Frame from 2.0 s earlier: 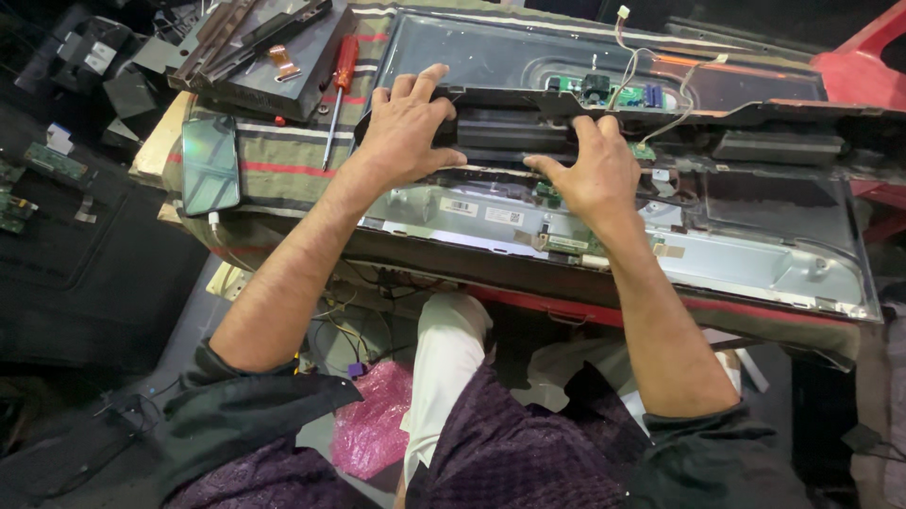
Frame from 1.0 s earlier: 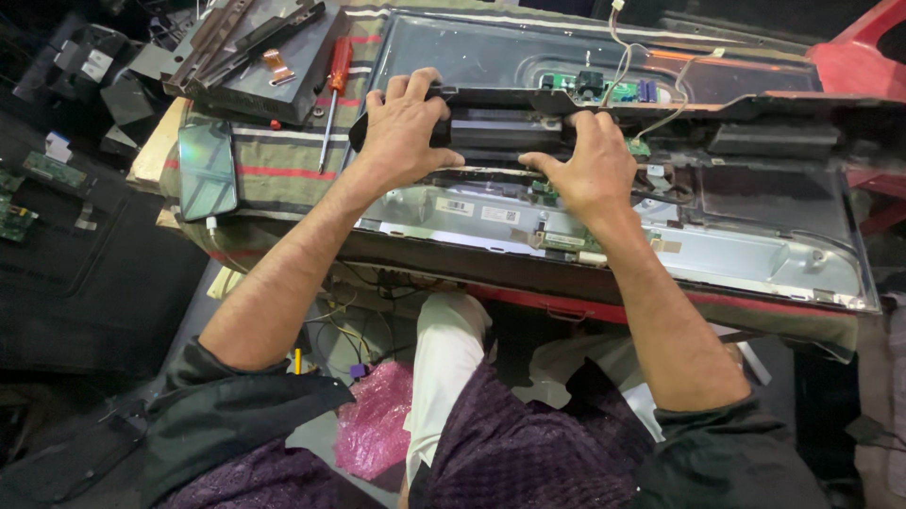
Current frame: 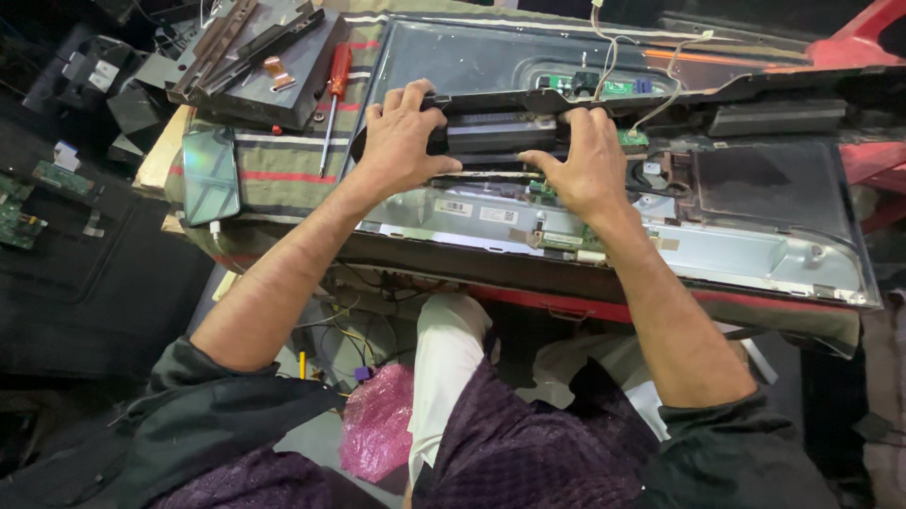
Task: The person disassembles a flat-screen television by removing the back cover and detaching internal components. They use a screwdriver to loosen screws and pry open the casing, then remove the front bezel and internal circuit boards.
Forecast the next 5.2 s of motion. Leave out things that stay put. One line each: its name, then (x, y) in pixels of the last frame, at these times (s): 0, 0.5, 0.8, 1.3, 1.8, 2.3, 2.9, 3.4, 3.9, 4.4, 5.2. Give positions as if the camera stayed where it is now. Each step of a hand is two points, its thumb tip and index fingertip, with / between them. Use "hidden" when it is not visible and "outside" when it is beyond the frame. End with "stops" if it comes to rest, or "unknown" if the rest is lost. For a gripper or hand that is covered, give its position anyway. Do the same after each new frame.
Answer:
long black plastic TV back cover: (644, 119) (644, 116) (645, 116) (639, 108) (630, 106) (618, 124) stops
grey rectangular TV speaker: (503, 139) (502, 138) (502, 134) (504, 128) (502, 129) (511, 145) (534, 182) (539, 199) (510, 205) (489, 197) (547, 259)
left hand: (456, 172)/(441, 130) (457, 167)/(441, 135) (462, 164)/(440, 133) (465, 136)/(440, 128) (455, 150)/(436, 124) (446, 155)/(446, 140) (496, 217)/(480, 161) (494, 233)/(482, 178) (478, 242)/(456, 195) (452, 224)/(451, 201) (521, 237)/(508, 228)
right hand: (523, 159)/(565, 121) (524, 158)/(566, 118) (524, 156)/(567, 116) (535, 155)/(567, 116) (544, 159)/(564, 115) (565, 164)/(572, 127) (585, 172)/(599, 161) (592, 191)/(611, 174) (612, 172)/(611, 163) (603, 143)/(590, 150) (588, 154)/(574, 153)

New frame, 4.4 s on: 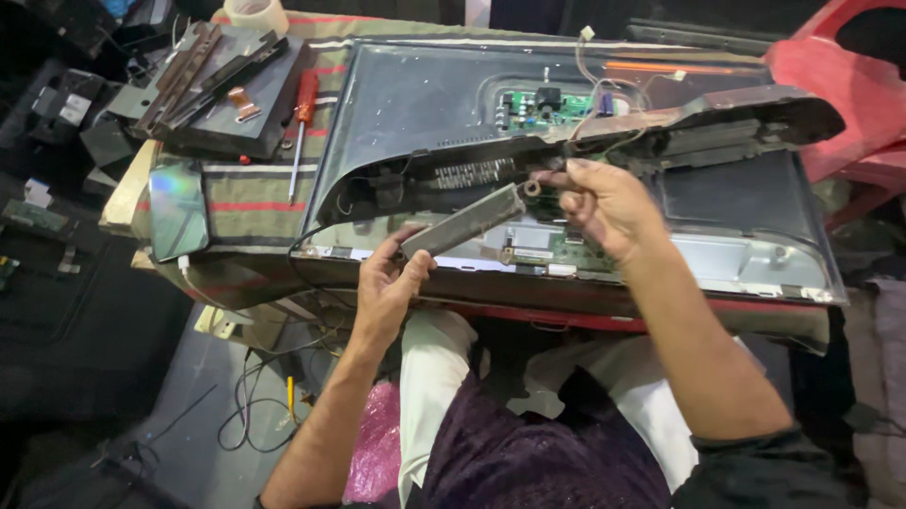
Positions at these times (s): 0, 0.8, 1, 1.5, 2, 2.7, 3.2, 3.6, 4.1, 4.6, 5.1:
grey rectangular TV speaker: (464, 223) (529, 280) (533, 283) (539, 285) (536, 285) (560, 301) (527, 273) (366, 281) (231, 183) (251, 193) (270, 202)
left hand: (427, 254)/(426, 230) (496, 265)/(484, 255) (542, 163)/(531, 171) (563, 150)/(558, 175) (561, 149)/(560, 175) (560, 138)/(558, 155) (541, 241)/(538, 201) (397, 301)/(357, 255) (267, 189)/(202, 173) (280, 170)/(237, 146) (642, 188)/(626, 176)
right hand: (574, 163)/(563, 171) (561, 174)/(547, 173) (558, 173)/(549, 177) (562, 174)/(552, 180) (570, 165)/(559, 186) (564, 187)/(561, 203) (573, 158)/(556, 174) (400, 138)/(380, 145) (485, 180)/(471, 184) (744, 194)/(739, 195) (769, 155)/(796, 141)

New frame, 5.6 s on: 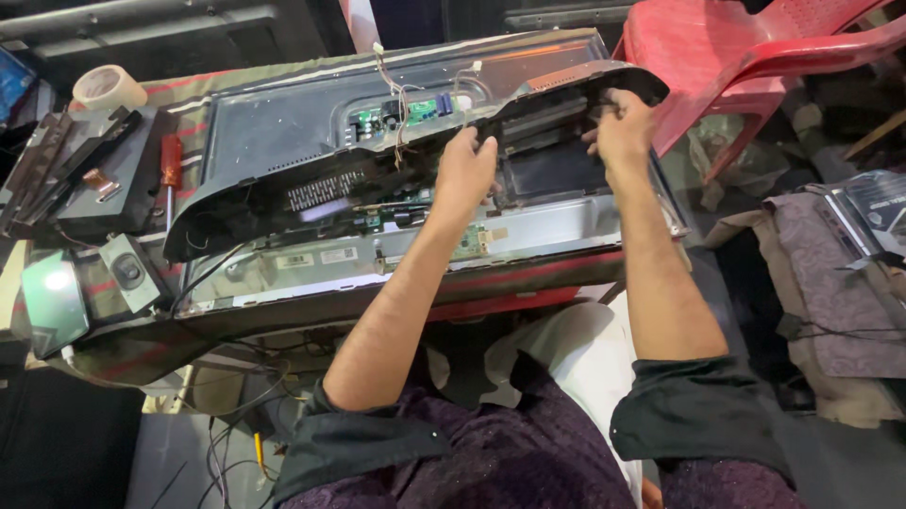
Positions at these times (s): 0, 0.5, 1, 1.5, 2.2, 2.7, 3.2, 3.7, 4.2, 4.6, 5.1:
long black plastic TV back cover: (425, 156) (421, 159) (419, 145) (420, 144) (425, 139) (432, 135) (432, 135) (436, 128) (432, 130) (427, 135) (429, 137)
grey rectangular TV speaker: (545, 120) (534, 121) (532, 122) (532, 126) (542, 128) (540, 135) (536, 131) (540, 131) (538, 134) (542, 139) (582, 141)
left hand: (493, 136)/(480, 129) (476, 125)/(487, 129) (477, 106)/(485, 122) (483, 99)/(487, 124) (486, 100)/(489, 133) (492, 96)/(500, 133) (495, 94)/(500, 138) (493, 91)/(499, 133) (488, 95)/(500, 136) (519, 118)/(501, 154) (594, 147)/(600, 124)
right hand: (606, 94)/(599, 82) (569, 88)/(587, 83) (565, 116)/(590, 105) (558, 106)/(590, 102) (576, 104)/(605, 110) (532, 148)/(558, 120) (513, 152)/(550, 125) (511, 147)/(550, 122) (511, 154)/(540, 123) (528, 164)/(553, 120) (624, 138)/(625, 113)

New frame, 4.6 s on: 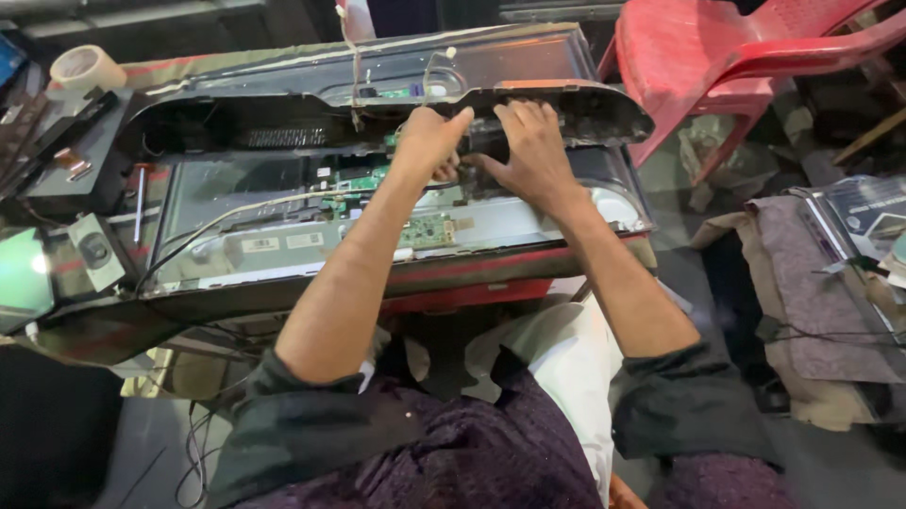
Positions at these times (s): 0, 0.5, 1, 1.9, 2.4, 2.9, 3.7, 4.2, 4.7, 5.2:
grey rectangular TV speaker: (493, 130) (533, 134) (544, 124) (546, 130) (521, 162) (514, 161) (510, 143) (531, 132) (535, 108) (501, 129)
left hand: (471, 109)/(455, 145) (546, 139)/(551, 117) (551, 151)/(539, 112) (529, 165)/(534, 100) (471, 173)/(475, 144) (455, 172)/(462, 147) (422, 150)/(407, 112) (396, 126)/(392, 98) (402, 123)/(401, 113) (402, 116)/(402, 110)
right hand: (476, 154)/(501, 111) (577, 132)/(577, 106) (566, 146)/(571, 115) (573, 151)/(575, 117) (578, 185)/(579, 153) (541, 201)/(552, 143) (542, 181)/(557, 133) (554, 164)/(561, 141) (574, 126)/(572, 111) (524, 115)/(531, 88)

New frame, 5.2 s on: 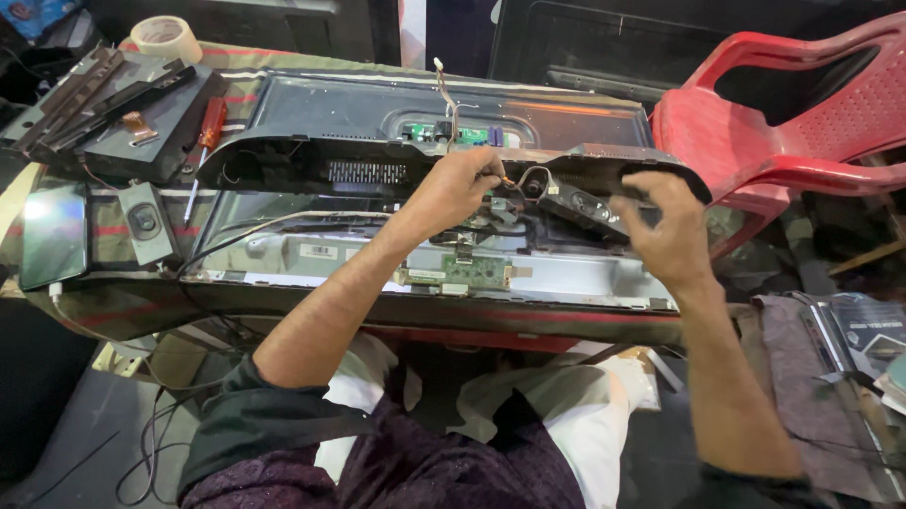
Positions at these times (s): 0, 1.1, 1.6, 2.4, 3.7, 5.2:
grey rectangular TV speaker: (583, 211) (608, 218) (608, 218) hidden (799, 271) outside
left hand: (496, 180)/(495, 174) (500, 178)/(500, 178) (495, 175)/(497, 175) (495, 168)/(489, 172) (763, 329)/(756, 305) outside
right hand: (613, 206)/(625, 183) (517, 181)/(515, 182) (519, 181)/(513, 182) (527, 183)/(522, 179) (825, 287)/(798, 280) outside

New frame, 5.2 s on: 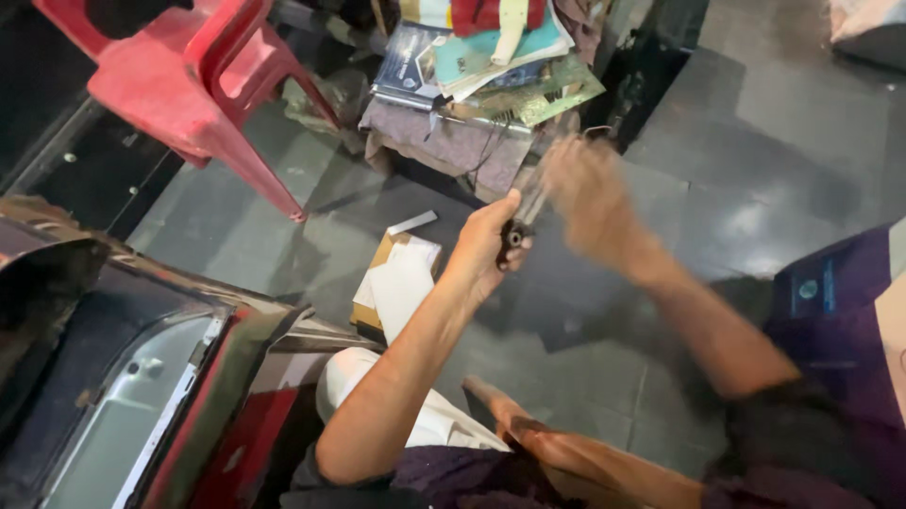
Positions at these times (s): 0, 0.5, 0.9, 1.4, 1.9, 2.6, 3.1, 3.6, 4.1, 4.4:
long black plastic TV back cover: (35, 304) (35, 304) (35, 304) (35, 304) (35, 304) (35, 304) outside outside outside outside
grey rectangular TV speaker: (535, 191) (520, 190) (404, 229) (230, 361) outside outside outside stops
left hand: (509, 192)/(514, 220) (481, 204)/(490, 226) (354, 239)/(378, 255) (140, 423)/(195, 347) outside outside outside outside outside outside
right hand: (565, 195)/(552, 179) (581, 164)/(579, 131) (478, 181)/(471, 150) (329, 284)/(306, 249) outside outside outside outside outside outside

